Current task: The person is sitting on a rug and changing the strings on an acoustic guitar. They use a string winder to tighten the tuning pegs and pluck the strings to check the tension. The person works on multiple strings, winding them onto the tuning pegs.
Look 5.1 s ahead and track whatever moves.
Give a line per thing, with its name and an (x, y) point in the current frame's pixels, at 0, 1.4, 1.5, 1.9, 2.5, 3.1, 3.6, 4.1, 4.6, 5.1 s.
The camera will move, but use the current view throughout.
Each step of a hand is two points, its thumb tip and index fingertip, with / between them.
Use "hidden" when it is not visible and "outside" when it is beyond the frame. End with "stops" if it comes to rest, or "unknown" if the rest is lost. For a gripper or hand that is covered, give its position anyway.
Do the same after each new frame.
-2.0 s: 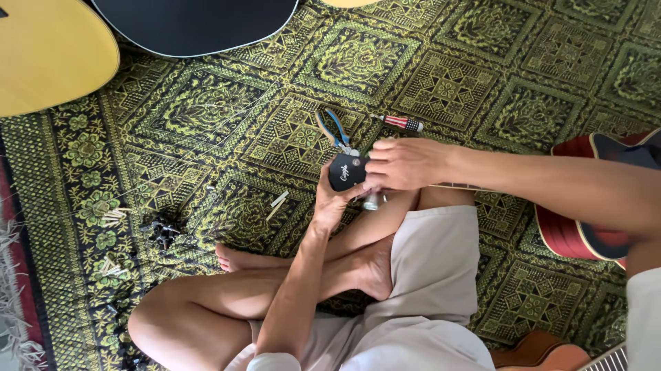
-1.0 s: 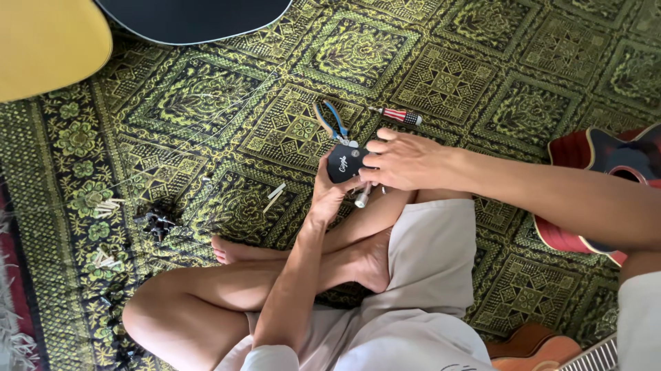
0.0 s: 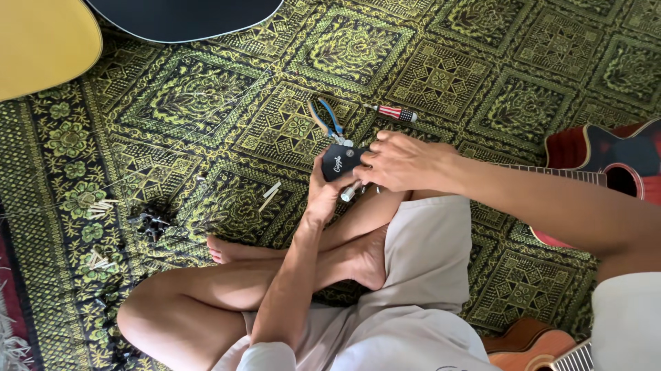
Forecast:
red acoustic guitar: (589, 177) (581, 182) (580, 181) (580, 181) (581, 176) (587, 159) (585, 158) (588, 162) (583, 174) (583, 151)
silver Y-shaped socket wrench: (354, 189) (348, 175) (347, 174) (349, 163) (369, 185) (357, 186) (365, 189) stops
left hand: (359, 171)/(334, 147) (343, 153)/(344, 153) stops
right hand: (371, 173)/(369, 172) (375, 169)/(363, 166) (376, 169)/(364, 164) (385, 165)/(372, 163) (381, 166)/(369, 167) (366, 179)/(370, 168) (370, 175)/(365, 173) (371, 172)/(362, 175) (374, 181)/(371, 178) (368, 181)/(369, 174)

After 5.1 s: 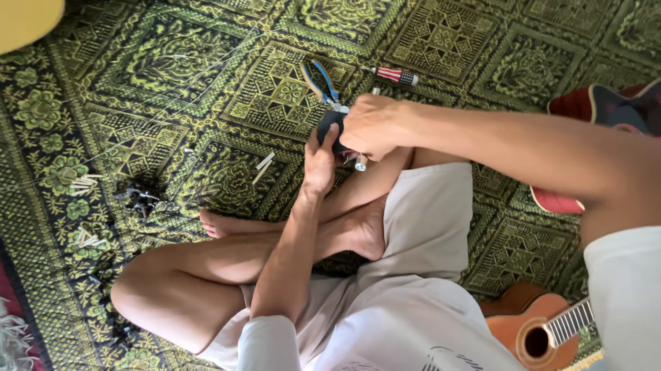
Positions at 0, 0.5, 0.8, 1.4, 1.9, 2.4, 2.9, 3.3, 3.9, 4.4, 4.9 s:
red acoustic guitar: (597, 111) (597, 118) (597, 129) (598, 120) (584, 139) (574, 127) (567, 124) (571, 127) (574, 128) (590, 129) (586, 136)
silver Y-shaped socket wrench: (362, 161) (353, 159) (347, 156) (340, 102) (463, 98) (476, 113) (473, 114) (475, 114) (468, 113) (385, 111) (363, 146)
left hand: (338, 121)/(340, 121) (337, 120)/(335, 118) (336, 120)/(336, 119) (338, 124)/(338, 121) (350, 131)/(347, 131) (366, 138)/(351, 130) (368, 140)/(355, 133) (367, 141)/(355, 138) (368, 141)/(347, 142) (337, 120)/(353, 132) (344, 110)/(352, 131)
right hand: (366, 149)/(368, 142) (364, 148)/(367, 141) (361, 150)/(365, 145) (365, 118)/(348, 111) (444, 98)/(435, 82) (475, 107)/(469, 88) (475, 109)/(468, 91) (474, 110)/(468, 93) (466, 111)/(457, 97) (390, 113)/(398, 111) (375, 129)/(377, 130)

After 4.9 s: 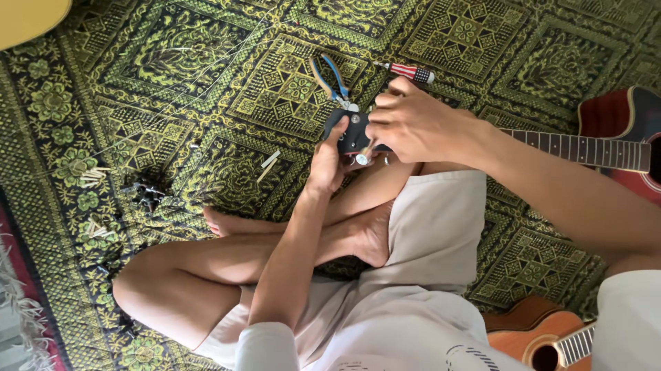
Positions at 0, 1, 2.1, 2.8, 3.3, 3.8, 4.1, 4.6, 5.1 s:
silver Y-shaped socket wrench: (368, 151) (356, 167) (350, 140) (379, 137) (376, 137) (375, 137) (376, 140) (376, 128) (370, 110)
left hand: (350, 112)/(359, 133) (350, 113)/(359, 133) (348, 138)/(347, 128) (349, 143)/(341, 135) (341, 126)/(338, 117) (350, 110)/(348, 96) (359, 103)/(356, 94) (387, 130)/(362, 83) (383, 115)/(370, 128)
right hand: (382, 133)/(384, 135) (367, 146)/(370, 148) (379, 148)/(380, 143) (414, 127)/(403, 122) (411, 142)/(408, 137) (396, 163)/(399, 156) (389, 180)/(386, 165) (381, 177)/(382, 161) (432, 138)/(435, 122)

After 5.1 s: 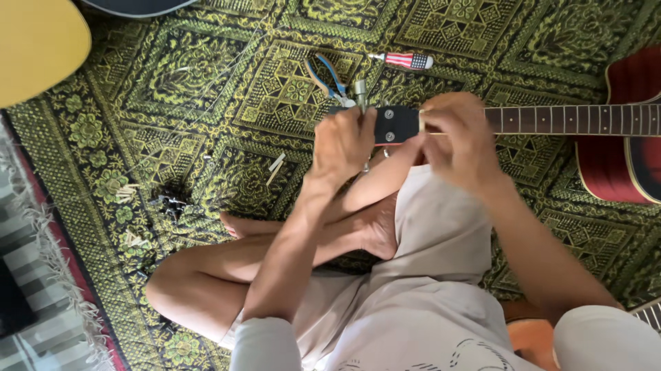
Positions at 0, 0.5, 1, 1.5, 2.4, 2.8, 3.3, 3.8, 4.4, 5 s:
silver Y-shaped socket wrench: (362, 105) (361, 110) (373, 114) (373, 121) (377, 131) (378, 137) (378, 139) (325, 162) (395, 163) (363, 156)
left hand: (375, 109)/(365, 123) (373, 121)/(357, 133) (386, 136)/(363, 136) (377, 141)/(355, 146) (372, 147)/(355, 148) (369, 147)/(360, 143) (368, 144)/(367, 143) (331, 156)/(344, 150) (393, 178)/(390, 163) (340, 141)/(355, 147)
right hand: (420, 128)/(420, 112) (414, 115)/(422, 110) (409, 114)/(422, 114) (409, 117)/(420, 115) (406, 113)/(420, 129) (407, 114)/(419, 130) (407, 114)/(421, 129) (404, 164)/(393, 144) (420, 173)/(416, 168) (378, 139)/(378, 138)

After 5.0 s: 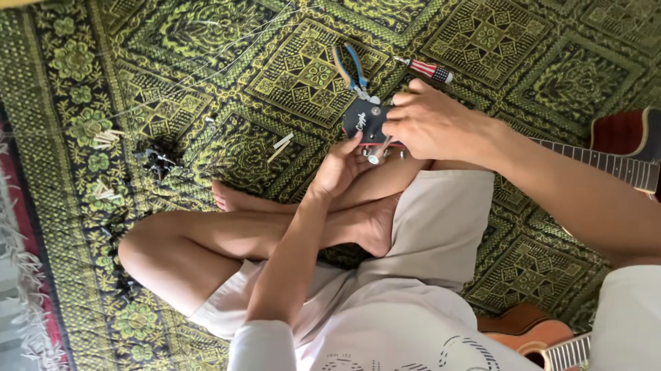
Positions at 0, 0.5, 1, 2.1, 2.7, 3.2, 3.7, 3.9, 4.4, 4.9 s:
red acoustic guitar: (615, 166) (632, 144) (639, 143) (637, 185) (625, 135) (611, 84) stops
silver Y-shaped socket wrench: (382, 148) (382, 156) (380, 156) (371, 109) (459, 171) (449, 173) (438, 174) (439, 171) (435, 175) (434, 175)
left hand: (362, 129)/(375, 139) (363, 133)/(373, 136) (362, 135)/(369, 140) (364, 138)/(375, 136) (391, 151)/(376, 137) (296, 145)/(291, 145) (217, 122)/(211, 120) (218, 122)/(212, 119) (210, 131)/(206, 128) (224, 119)/(222, 117)
right hand: (401, 135)/(402, 134) (403, 138)/(397, 138) (394, 136)/(401, 137) (403, 116)/(402, 118) (442, 174)/(433, 164) (434, 165)/(440, 188) (422, 164)/(434, 184) (419, 163)/(428, 183) (416, 165)/(422, 186) (415, 164)/(420, 187)

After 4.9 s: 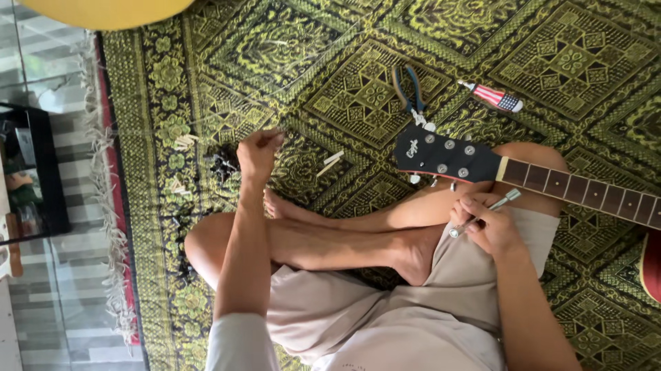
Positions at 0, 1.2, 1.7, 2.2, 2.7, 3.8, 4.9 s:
small metal washer: (281, 135) (398, 220) (416, 164) stops
left hand: (278, 134)/(277, 131) (387, 232)/(397, 229) (408, 166)/(411, 162) (410, 169)/(416, 168) (417, 164)/(394, 142) (306, 121)/(302, 126) (380, 198)/(376, 184)

